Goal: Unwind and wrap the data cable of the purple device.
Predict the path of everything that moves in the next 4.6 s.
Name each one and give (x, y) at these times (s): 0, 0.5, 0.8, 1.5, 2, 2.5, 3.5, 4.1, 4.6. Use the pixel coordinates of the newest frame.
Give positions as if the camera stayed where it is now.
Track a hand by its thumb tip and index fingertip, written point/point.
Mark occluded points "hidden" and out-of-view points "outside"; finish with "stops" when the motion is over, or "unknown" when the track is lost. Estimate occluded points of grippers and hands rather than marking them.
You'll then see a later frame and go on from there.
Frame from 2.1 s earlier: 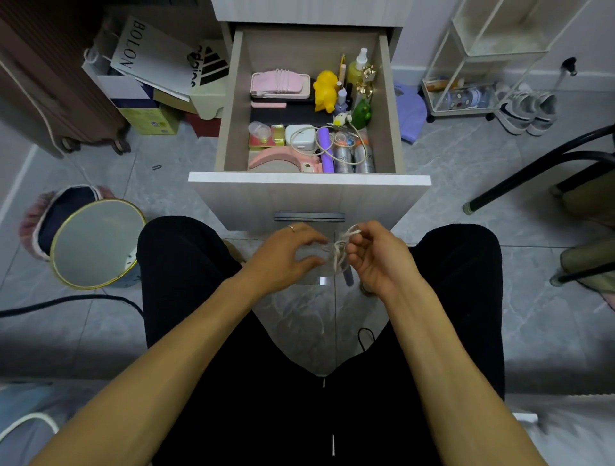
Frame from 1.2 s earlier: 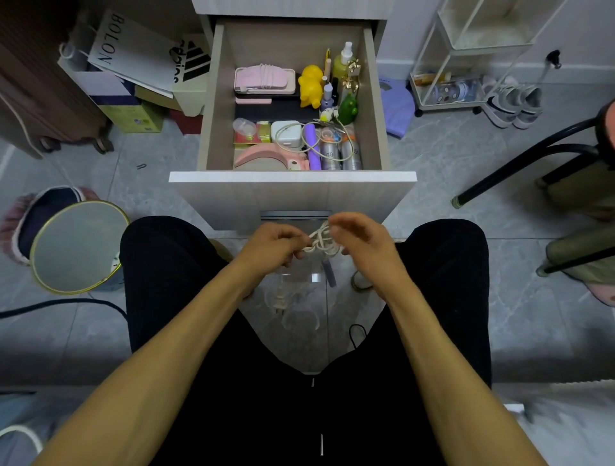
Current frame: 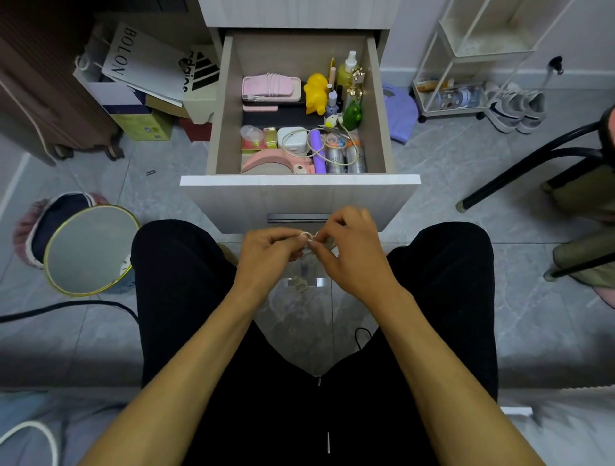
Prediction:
purple device with white cable: (307, 238) (309, 233) (310, 224) (301, 228) (304, 230) (302, 231) (319, 228) (305, 225) (300, 229)
left hand: (305, 233)/(314, 233) (300, 220)/(305, 228) (285, 222)/(289, 232) (284, 230)/(290, 229) (288, 225)/(290, 231) (286, 225)/(290, 227) (308, 230)/(308, 220) (298, 224)/(304, 222) (284, 214)/(290, 220)
right hand: (311, 240)/(320, 243) (312, 233)/(318, 247) (335, 219)/(328, 225) (328, 231)/(321, 250) (356, 222)/(345, 229) (309, 241)/(306, 220) (319, 216)/(314, 220) (304, 228)/(311, 228) (306, 227)/(316, 232)

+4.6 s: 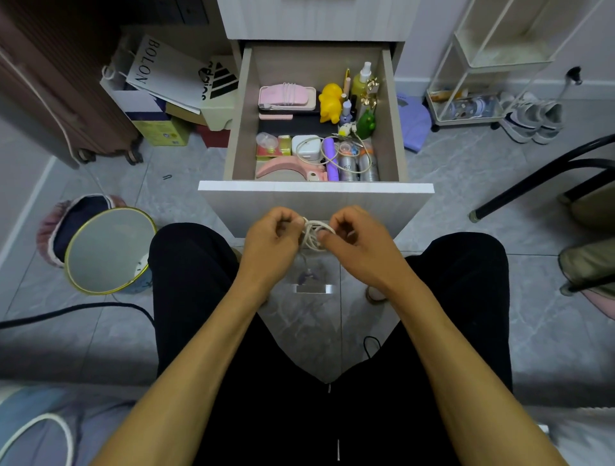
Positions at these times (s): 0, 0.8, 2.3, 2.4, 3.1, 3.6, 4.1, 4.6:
purple device with white cable: (314, 234) (315, 235) (325, 237) (322, 235) (304, 244) (306, 252) (321, 242) (297, 248)
left hand: (299, 219)/(305, 226) (296, 226)/(297, 234) (306, 239)/(307, 243) (305, 236)/(301, 241) (296, 237)/(300, 237) (302, 243)/(305, 246) (302, 226)/(303, 237) (278, 227)/(282, 242)
right hand: (320, 233)/(330, 238) (330, 217)/(334, 235) (334, 236)/(340, 257) (335, 233)/(336, 254) (316, 246)/(321, 263) (318, 257)/(328, 274) (363, 235)/(355, 252) (341, 240)/(343, 238)

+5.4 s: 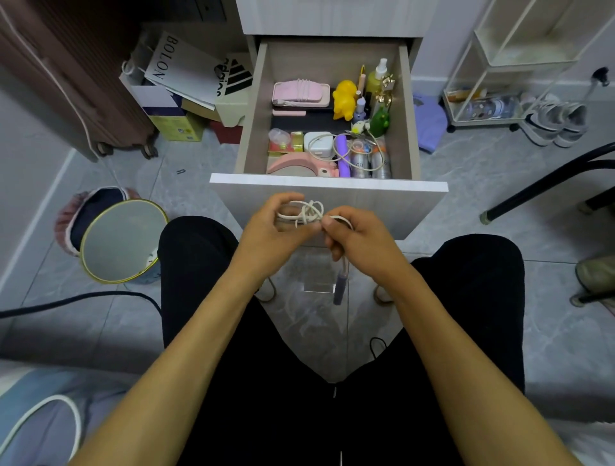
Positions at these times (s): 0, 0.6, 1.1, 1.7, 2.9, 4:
purple device with white cable: (308, 213) (296, 217) (296, 216) (287, 225) (307, 229) (309, 224)
left hand: (318, 224)/(306, 200) (284, 213)/(286, 203) (286, 211)/(283, 210) (276, 213)/(274, 213) (301, 220)/(310, 218) (297, 208)/(304, 218)
right hand: (325, 217)/(321, 232) (328, 219)/(327, 212) (312, 217)/(310, 200) (306, 219)/(306, 232) (316, 212)/(318, 226) (317, 205)/(321, 214)

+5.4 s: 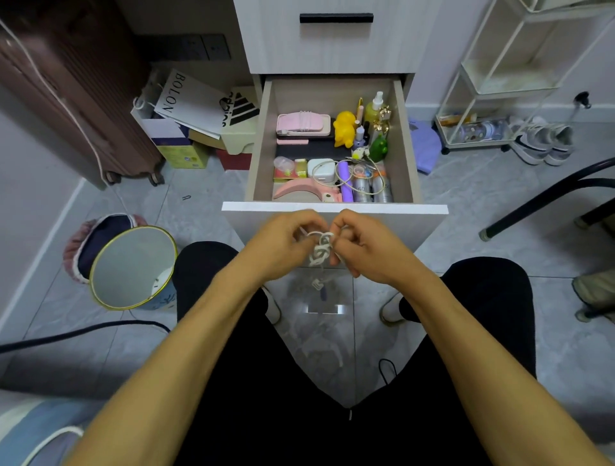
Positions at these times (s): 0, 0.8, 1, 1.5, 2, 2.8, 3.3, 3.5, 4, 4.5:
purple device with white cable: (321, 248) (306, 261) (313, 264) (320, 266) (323, 265) (322, 254) (326, 269) (327, 268) (331, 262) (321, 261)
left hand: (312, 237)/(322, 235) (283, 243)/(296, 237) (312, 253)/(318, 255) (314, 252)/(333, 233) (310, 262)/(322, 239) (309, 234)/(315, 241) (314, 243)/(321, 249) (313, 249)/(319, 252) (313, 236)/(315, 243) (305, 238)/(312, 247)
right hand: (334, 240)/(335, 242) (322, 255)/(322, 259) (328, 254)/(326, 259) (337, 255)/(335, 258) (340, 251)/(336, 260) (346, 252)/(344, 259) (342, 260)/(337, 257) (343, 255)/(338, 254) (352, 255)/(348, 258) (341, 255)/(338, 262)

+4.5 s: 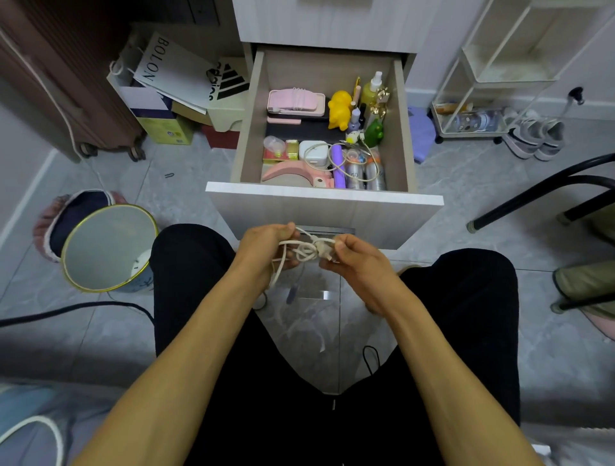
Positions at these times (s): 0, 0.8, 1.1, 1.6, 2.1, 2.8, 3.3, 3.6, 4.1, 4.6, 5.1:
purple device with white cable: (310, 250) (320, 256) (312, 262) (301, 259) (309, 259) (332, 250) (340, 236) (343, 239) (334, 241) (320, 252) (331, 257)
left hand: (294, 225)/(301, 235) (305, 224)/(308, 240) (307, 215)/(306, 232) (282, 223)/(289, 240) (289, 225)/(296, 239) (280, 222)/(285, 233) (327, 238)/(328, 229) (336, 240)/(337, 233) (320, 238)/(326, 243) (305, 241)/(312, 239) (335, 259)/(337, 248)
right hand: (332, 244)/(328, 252) (330, 259)/(336, 256) (326, 265)/(336, 257) (317, 254)/(328, 264) (324, 265)/(336, 264) (347, 242)/(360, 241) (360, 231)/(360, 226) (360, 233)/(359, 229) (348, 237)/(346, 219) (345, 237)/(347, 245) (359, 231)/(353, 234)

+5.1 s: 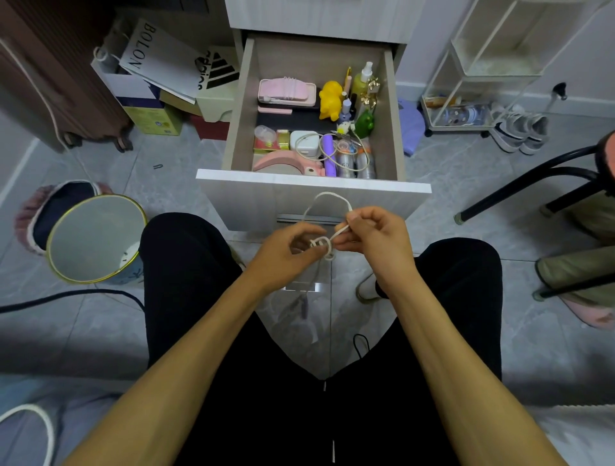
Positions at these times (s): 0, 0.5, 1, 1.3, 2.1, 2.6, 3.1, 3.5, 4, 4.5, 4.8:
purple device with white cable: (323, 243) (320, 241) (309, 231) (312, 227) (306, 233) (298, 238) (313, 230) (307, 231) (303, 222) (301, 226) (306, 221)
left hand: (327, 245)/(329, 234) (317, 237)/(317, 238) (292, 217)/(294, 222) (302, 224)/(298, 222) (289, 213)/(301, 213) (278, 215)/(274, 222) (307, 245)/(296, 229) (306, 239)/(296, 230) (290, 229)/(277, 221) (293, 233)/(287, 223) (290, 229)/(291, 225)
right hand: (350, 216)/(345, 220) (331, 247)/(319, 231) (325, 226)/(324, 224) (328, 221)/(326, 223) (319, 259)/(321, 245) (317, 253)/(310, 243) (323, 248)/(318, 236) (318, 237)/(313, 242) (317, 227)/(314, 237) (313, 230)/(310, 241) (318, 223)/(317, 233)

